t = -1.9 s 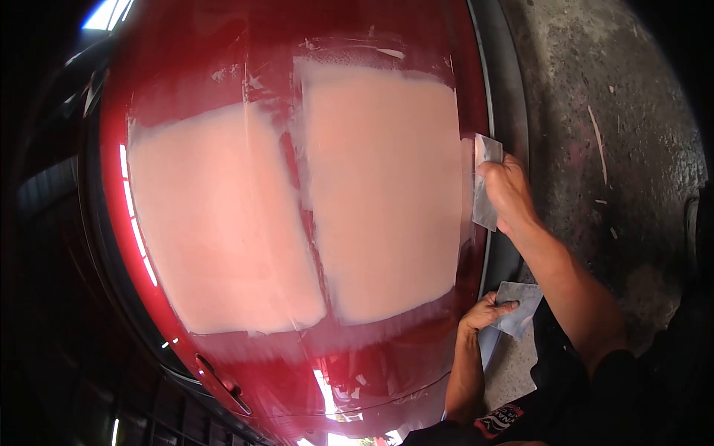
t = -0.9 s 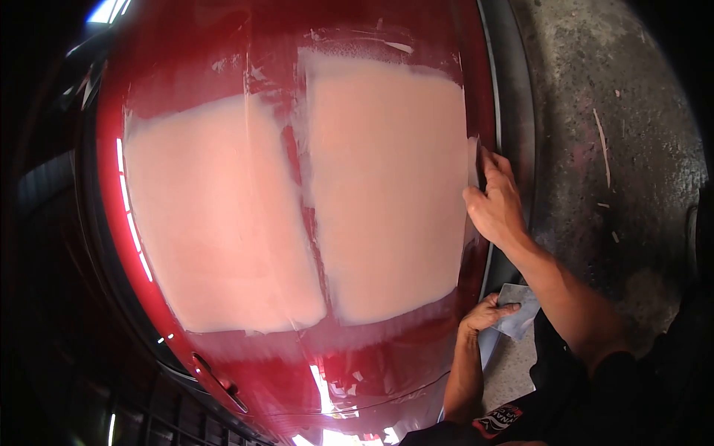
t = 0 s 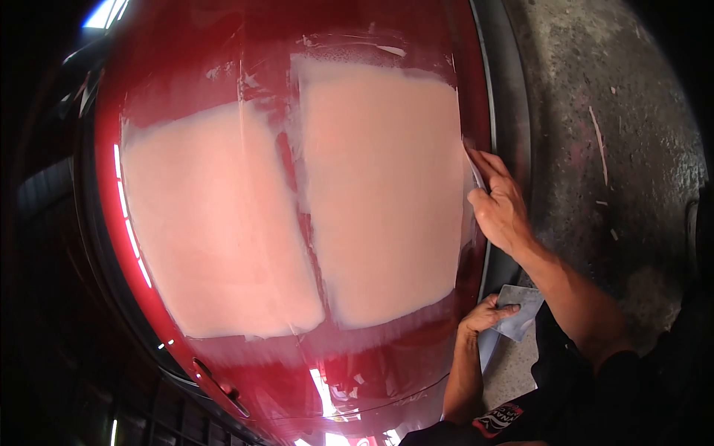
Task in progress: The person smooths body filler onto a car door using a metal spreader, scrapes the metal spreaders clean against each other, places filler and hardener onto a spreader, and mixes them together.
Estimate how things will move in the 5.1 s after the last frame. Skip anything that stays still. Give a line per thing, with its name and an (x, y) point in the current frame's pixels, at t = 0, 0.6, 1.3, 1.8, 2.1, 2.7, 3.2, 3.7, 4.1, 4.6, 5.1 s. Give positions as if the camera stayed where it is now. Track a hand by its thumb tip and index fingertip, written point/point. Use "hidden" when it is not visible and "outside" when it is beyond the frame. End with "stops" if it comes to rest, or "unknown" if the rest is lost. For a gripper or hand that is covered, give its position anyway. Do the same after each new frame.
metal filler spreader: (476, 174) (494, 198) (496, 195) (481, 188) (490, 191) (474, 203) (491, 208) (468, 207) (489, 231) (483, 233) (480, 232)
metal filler spreader: (518, 311) (518, 311) (514, 321) (515, 311) (519, 310) (515, 318) (517, 311) (513, 323) (515, 318) (510, 326) (514, 321)
right hand: (479, 187)/(477, 152) (490, 192)/(483, 180) (488, 218)/(490, 174) (478, 183)/(473, 163) (487, 198)/(475, 178) (463, 212)/(476, 182) (488, 204)/(484, 185) (467, 225)/(465, 178) (487, 233)/(484, 208) (474, 246)/(482, 199) (477, 233)/(472, 207)

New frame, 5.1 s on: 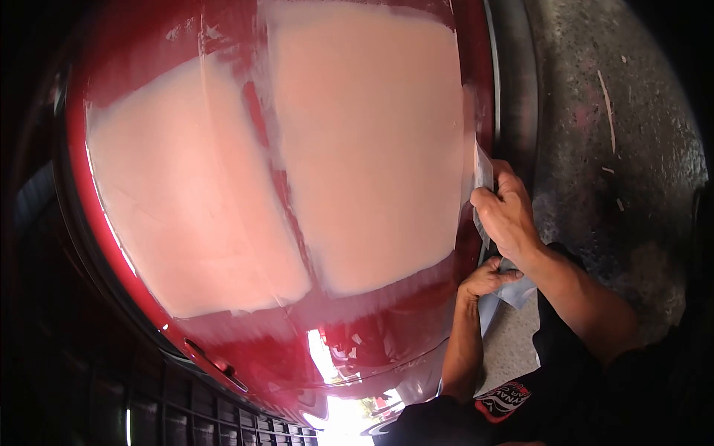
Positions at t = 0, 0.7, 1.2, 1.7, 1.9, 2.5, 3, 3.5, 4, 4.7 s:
metal filler spreader: (483, 190) (506, 200) (558, 118) (524, 354) (581, 349) (522, 344) (499, 234) (486, 225) (490, 240) (470, 231)
metal filler spreader: (517, 288) (518, 282) (521, 274) (517, 281) (468, 343) (404, 361) (426, 349) stops
left hand: (520, 278)/(524, 261) (519, 278)/(523, 267) (520, 276)/(526, 267) (507, 278)/(514, 256) (452, 337)/(466, 307) (403, 368)/(401, 356) (425, 358)/(425, 340) (429, 355)/(431, 337) stops
right hand: (480, 190)/(474, 162) (504, 201)/(495, 178) (549, 132)/(546, 84) (534, 390)/(505, 376) (590, 369)/(559, 348) (536, 365)/(504, 344) (497, 234)/(488, 215) (485, 233)/(481, 209) (482, 252)/(481, 224) (463, 228)/(456, 209)

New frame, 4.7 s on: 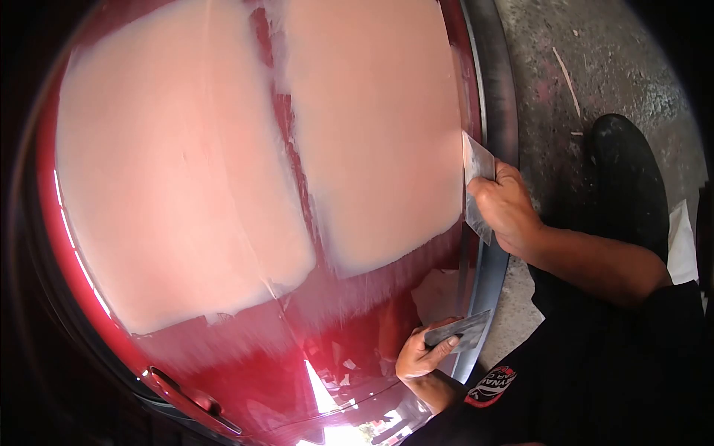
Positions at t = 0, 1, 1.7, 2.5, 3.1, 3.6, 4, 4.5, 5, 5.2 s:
metal filler spreader: (479, 186) (469, 205) (478, 199) (531, 176) (484, 195) (480, 192) (488, 174) (484, 190) (539, 173) (549, 168)
right hand: (473, 182)/(459, 169) (454, 210)/(463, 182) (471, 201)/(457, 182) (525, 176)/(518, 164) (479, 197)/(469, 182) (478, 213)/(471, 180) (481, 174)/(471, 161) (484, 199)/(466, 167) (533, 171)/(527, 158) (546, 160)/(540, 146)

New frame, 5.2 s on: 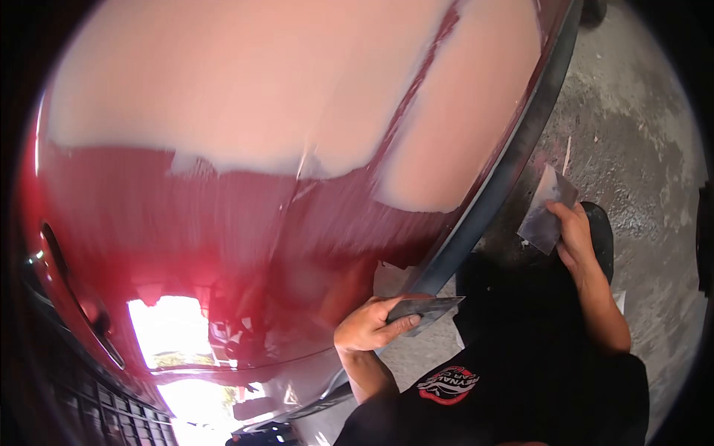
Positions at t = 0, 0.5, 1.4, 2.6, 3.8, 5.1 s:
metal filler spreader: (548, 210) (645, 236) (620, 351) (613, 429) (636, 425) (650, 394)
metal filler spreader: (424, 312) (421, 310) (610, 326) outside (617, 433) (616, 389)
left hand: (419, 320)/(429, 296) (417, 322)/(430, 299) (612, 320)/(618, 304) outside (612, 434)/(625, 418) (626, 392)/(646, 360)
right hand: (551, 202)/(547, 191) (656, 240)/(655, 224) (612, 354)/(617, 339) (604, 426)/(605, 439) unknown

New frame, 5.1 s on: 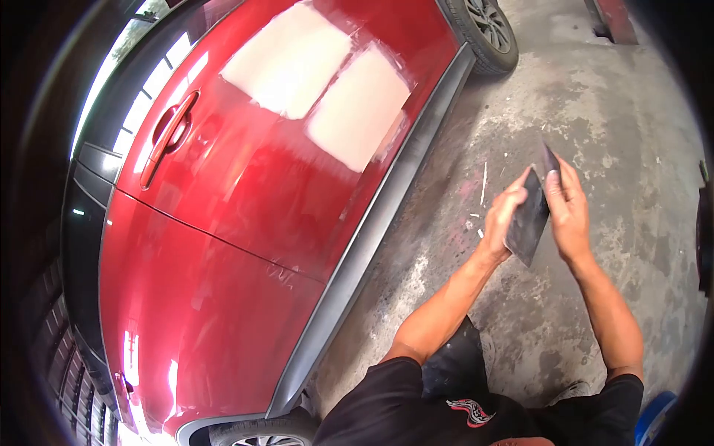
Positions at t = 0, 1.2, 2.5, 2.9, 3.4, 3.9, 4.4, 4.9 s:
metal filler spreader: (550, 167) (567, 155) (590, 224) (570, 177) (614, 189) (578, 251) (599, 184) (582, 206)
metal filler spreader: (527, 217) (549, 204) (514, 189) (546, 273) (555, 242) (535, 223) (513, 194) (516, 199)
left hand: (520, 190)/(530, 172) (554, 206)/(549, 176) (499, 173)/(531, 188) (551, 232)/(564, 239) (552, 222)/(559, 218) (527, 198)/(541, 197) (501, 182)/(500, 172) (517, 191)/(519, 183)
right hand: (552, 175)/(550, 151) (571, 162)/(562, 151) (579, 229)/(587, 219) (576, 208)/(571, 183) (623, 171)/(628, 152) (569, 235)/(576, 190) (616, 187)/(613, 168) (566, 219)/(566, 196)

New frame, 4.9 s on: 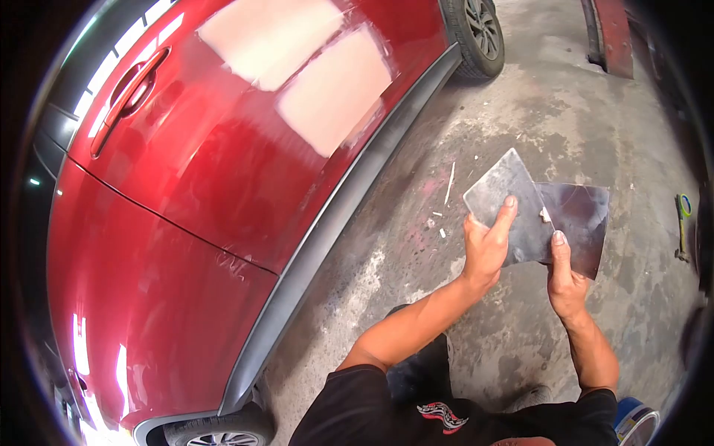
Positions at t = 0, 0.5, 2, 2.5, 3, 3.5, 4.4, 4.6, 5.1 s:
metal filler spreader: (577, 226) (555, 241) (572, 199) (519, 242) (485, 277) (588, 185) (553, 178) (497, 246) (540, 188)
metal filler spreader: (509, 209) (508, 211) (546, 254) (524, 195) (508, 204) (520, 202) (528, 213) (509, 192) (518, 215)
left hand: (512, 201)/(513, 193) (512, 202)/(476, 160) (542, 240)/(540, 248) (515, 200)/(527, 185) (474, 177)/(522, 189) (506, 197)/(510, 182) (499, 192)/(536, 179) (452, 166)/(521, 176) (515, 202)/(531, 191)
right hand: (560, 237)/(562, 214) (539, 249)/(542, 213) (574, 220)/(577, 185) (523, 285)/(513, 254) (495, 303)/(481, 268) (579, 191)/(579, 172) (546, 190)/(554, 162) (507, 263)/(514, 228) (540, 189)/(546, 162)

